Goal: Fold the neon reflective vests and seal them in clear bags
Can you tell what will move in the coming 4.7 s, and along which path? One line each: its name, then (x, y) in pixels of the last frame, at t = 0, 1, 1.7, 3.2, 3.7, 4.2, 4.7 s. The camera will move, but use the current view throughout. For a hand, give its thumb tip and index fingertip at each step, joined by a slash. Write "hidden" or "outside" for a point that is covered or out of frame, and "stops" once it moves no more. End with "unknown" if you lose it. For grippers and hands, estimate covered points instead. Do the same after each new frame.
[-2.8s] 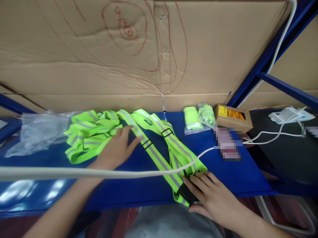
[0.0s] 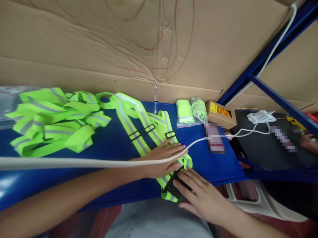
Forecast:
neon reflective strap vest: (157, 141) (154, 139) (150, 139) (149, 139) (149, 137) (146, 143) (149, 143)
left hand: (180, 165)/(189, 153) (175, 155)/(181, 149) (173, 154)/(181, 149) (168, 146)/(169, 140) (165, 141)/(167, 134) (145, 183)/(148, 185) (149, 182)/(148, 189)
right hand: (178, 205)/(174, 183) (173, 196)/(176, 188) (168, 184)/(159, 169) (158, 179)/(161, 170) (161, 194)/(156, 164) (159, 187)/(154, 158) (158, 195)/(154, 160)

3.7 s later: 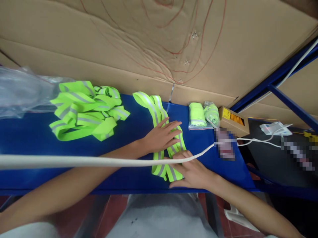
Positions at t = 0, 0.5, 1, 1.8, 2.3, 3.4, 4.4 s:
neon reflective strap vest: (163, 136) (160, 140) (162, 141) (160, 148) (157, 139) (157, 139) (160, 146)
left hand: (178, 140)/(179, 135) (157, 177)/(158, 181) (160, 178)/(159, 184) (172, 157)/(183, 150) (168, 161)/(180, 151) (170, 144)/(176, 143) (165, 146)/(174, 138)
right hand: (170, 191)/(167, 162) (169, 184)/(166, 156) (168, 192)/(166, 157) (167, 199)/(163, 169) (164, 173)/(161, 166) (166, 173)/(164, 160) (163, 150)/(158, 149)

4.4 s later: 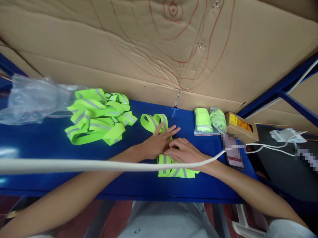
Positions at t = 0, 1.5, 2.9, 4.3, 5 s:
neon reflective strap vest: (166, 151) (171, 155) (171, 155) (171, 138) (175, 139)
left hand: (171, 151)/(180, 144) (173, 144)/(180, 137) (175, 150)/(183, 143) (175, 147)/(178, 127) (181, 146)/(178, 134)
right hand: (169, 155)/(164, 154) (171, 164)/(165, 155) (170, 159)/(166, 153) (170, 139)/(173, 131) (176, 150)/(177, 124)

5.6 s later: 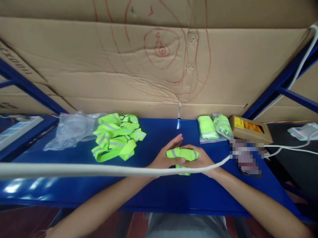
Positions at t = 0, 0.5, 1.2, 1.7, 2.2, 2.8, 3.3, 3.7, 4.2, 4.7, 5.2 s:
neon reflective strap vest: (182, 156) (187, 159) (200, 150) (197, 152) (193, 153) (194, 147) (180, 141) (180, 139) (177, 135) (176, 140) (177, 138)
clear zip bag: hidden hidden (123, 122) (169, 142) (165, 149) (172, 136) (173, 139) (171, 129) (168, 127) (175, 139) (176, 139)
left hand: (186, 161)/(182, 136) (162, 140)/(163, 120) (127, 132)/(128, 131) (182, 154)/(179, 146) (187, 161)/(189, 157) (191, 149)/(191, 140) (191, 150)/(192, 142) (191, 150)/(187, 138) (185, 143)/(186, 136) (190, 149)/(192, 151) (198, 166)/(198, 166)
right hand: (180, 164)/(179, 150) (185, 163)/(183, 148) (201, 156)/(196, 140) (196, 156)/(193, 143) (190, 159)/(188, 144) (193, 151)/(197, 140) (181, 139)/(188, 135) (187, 143)/(185, 136) (190, 146)/(189, 144) (186, 147)/(184, 152) (186, 143)/(193, 144)

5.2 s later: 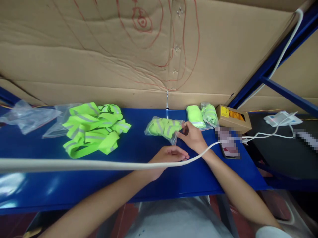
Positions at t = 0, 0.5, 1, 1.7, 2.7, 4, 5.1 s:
neon reflective strap vest: (164, 128) (159, 127) (159, 129) (168, 142) (170, 151) (175, 160) (177, 161)
clear zip bag: (163, 129) (159, 127) (159, 129) (168, 140) (170, 149) (175, 158) (177, 159)
left hand: (185, 154)/(185, 154) (165, 138)/(174, 125) (174, 143)/(177, 130) (159, 133)/(171, 133) (172, 136)/(170, 134) (174, 138)/(174, 140) (174, 137)/(173, 138)
right hand: (174, 133)/(181, 133) (173, 128)/(175, 133) (175, 134)/(175, 135) (181, 137)/(183, 135) (187, 134)/(188, 137) (179, 140)/(182, 140) (180, 138)/(181, 139)

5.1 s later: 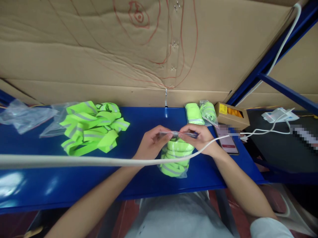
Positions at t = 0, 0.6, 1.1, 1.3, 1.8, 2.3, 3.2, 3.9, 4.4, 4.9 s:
neon reflective strap vest: (176, 157) (178, 162) (177, 158) (177, 156) (179, 162) (179, 163) (177, 161) (172, 153) (174, 148) (178, 134)
clear zip bag: (176, 155) (177, 160) (176, 156) (177, 154) (178, 160) (179, 161) (177, 160) (172, 151) (172, 146) (179, 138)
left hand: (174, 134)/(172, 135) (174, 135)/(174, 137) (171, 132)/(171, 131) (171, 132)/(170, 131) (174, 136)/(174, 136) (174, 137)/(173, 137) (173, 136)/(172, 136) (167, 128)/(166, 131) (176, 147)/(180, 134) (173, 150)/(173, 145)
right hand: (179, 135)/(180, 136) (179, 137)/(179, 138) (180, 134)/(180, 134) (182, 132)/(180, 134) (179, 137)/(178, 135) (178, 138)/(178, 138) (178, 135)/(177, 137) (183, 131)/(183, 132) (189, 126)/(182, 130) (187, 137)/(177, 118)

